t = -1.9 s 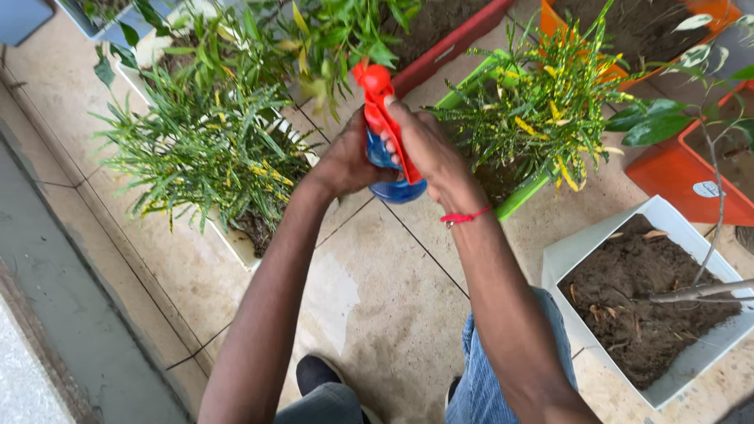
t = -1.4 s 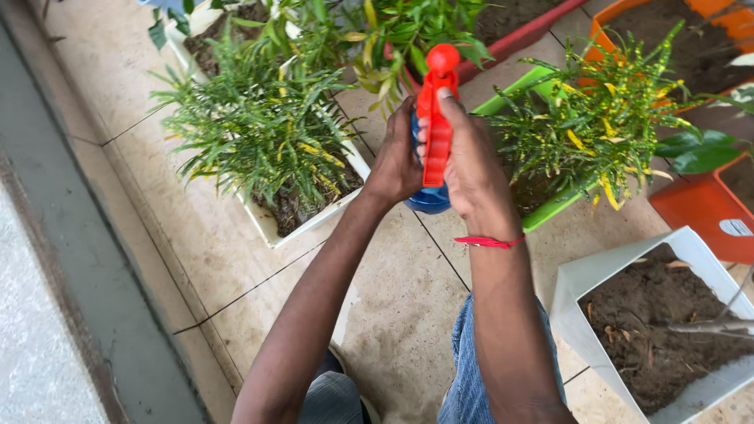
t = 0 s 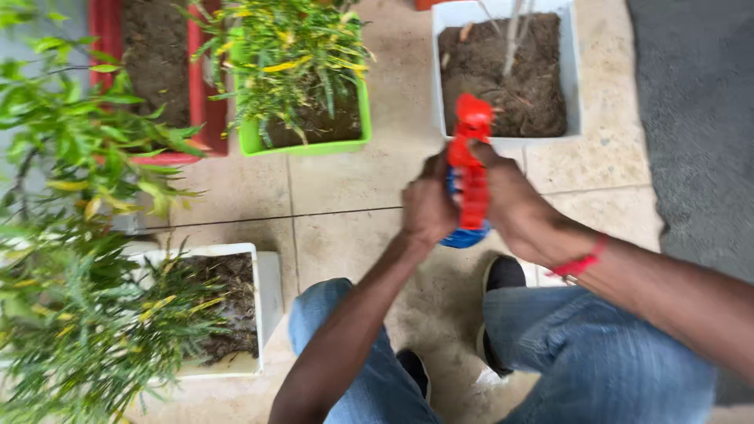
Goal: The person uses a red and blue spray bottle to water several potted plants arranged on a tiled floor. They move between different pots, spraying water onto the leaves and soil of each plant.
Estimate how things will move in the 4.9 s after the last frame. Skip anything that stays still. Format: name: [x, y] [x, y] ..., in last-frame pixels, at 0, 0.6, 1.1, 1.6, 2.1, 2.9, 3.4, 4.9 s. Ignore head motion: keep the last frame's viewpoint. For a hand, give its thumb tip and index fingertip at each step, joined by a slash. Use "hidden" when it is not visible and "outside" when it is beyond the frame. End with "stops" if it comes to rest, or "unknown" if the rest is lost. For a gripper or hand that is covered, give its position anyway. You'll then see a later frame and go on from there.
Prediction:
red and blue spray bottle: [468, 179] [527, 173] [533, 176] [527, 179] [523, 181] [517, 186] [499, 182] [496, 164]
left hand: [463, 192]/[448, 142] [522, 198]/[504, 146] [527, 199]/[508, 149] [521, 201]/[506, 156] [516, 202]/[503, 164] [510, 208]/[500, 175] [495, 203]/[481, 176] [486, 189]/[480, 145]
right hand: [472, 144]/[456, 163] [551, 144]/[526, 168] [554, 148]/[529, 168] [546, 153]/[524, 171] [539, 154]/[518, 173] [532, 158]/[511, 178] [513, 156]/[495, 174] [518, 135]/[491, 151]

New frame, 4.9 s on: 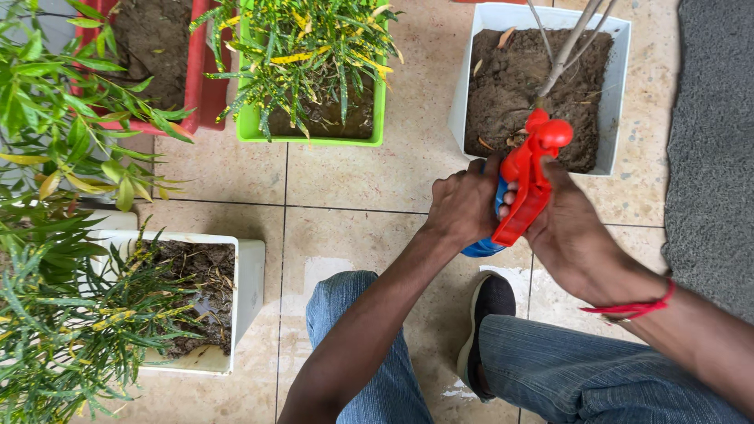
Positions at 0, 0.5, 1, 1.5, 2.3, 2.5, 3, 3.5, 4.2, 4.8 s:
red and blue spray bottle: [518, 184] [579, 139] [552, 174] [595, 169] [571, 159] [620, 101] [566, 179] [599, 154] [690, 57] [236, 226]
left hand: [501, 207]/[499, 156] [561, 190]/[563, 103] [535, 212]/[534, 139] [566, 228]/[570, 130] [551, 199]/[556, 122] [581, 174]/[601, 48] [558, 213]/[553, 146] [570, 200]/[569, 132] [672, 185]/outside [301, 259]/[205, 189]
right hand: [551, 156]/[515, 170] [647, 122]/[591, 127] [592, 149]/[552, 167] [678, 169]/[598, 176] [650, 143]/[577, 149] [740, 115]/[642, 112] [629, 131]/[565, 158] [694, 132]/[603, 153] outside [217, 227]/[225, 248]

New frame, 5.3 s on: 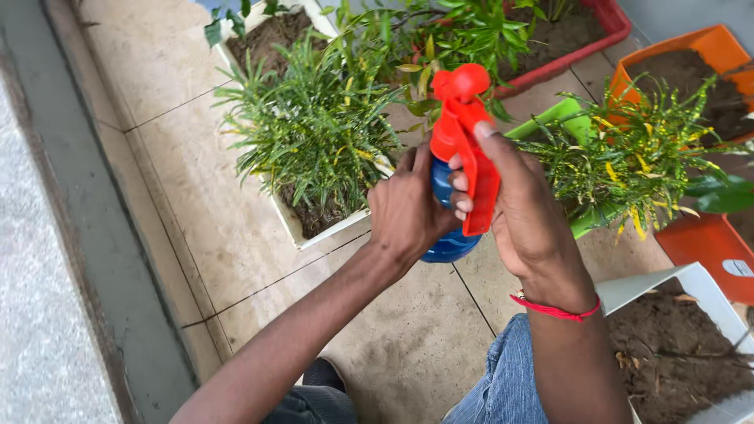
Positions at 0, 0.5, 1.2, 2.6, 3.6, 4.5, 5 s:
red and blue spray bottle: [457, 165] [379, 253] [343, 261] [352, 245] [367, 251] [341, 258] [335, 261]
left hand: [463, 206]/[434, 133] [376, 267]/[368, 220] [335, 287]/[329, 260] [352, 268]/[338, 240] [365, 268]/[355, 247] [339, 280]/[328, 264] [331, 279]/[322, 268]
right hand: [491, 131]/[456, 145] [382, 230]/[371, 246] [320, 251]/[324, 272] [337, 235]/[339, 256] [350, 245]/[351, 264] [318, 257]/[321, 274] [310, 260]/[316, 274]

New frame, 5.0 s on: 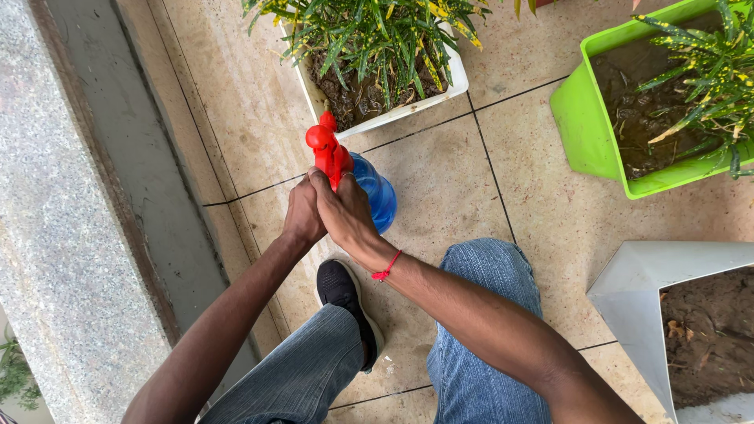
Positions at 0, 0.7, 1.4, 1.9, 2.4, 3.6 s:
red and blue spray bottle: [349, 177] [342, 190] [344, 196] [343, 199] [343, 193] [452, 165]
left hand: [341, 197]/[333, 181] [338, 213]/[328, 200] [334, 219]/[326, 211] [337, 223]/[326, 215] [340, 219]/[326, 212] [422, 192]/[433, 152]
right hand: [315, 170]/[323, 188] [305, 185]/[316, 203] [312, 192]/[321, 210] [307, 192]/[314, 210] [306, 190]/[317, 211] [440, 151]/[426, 166]

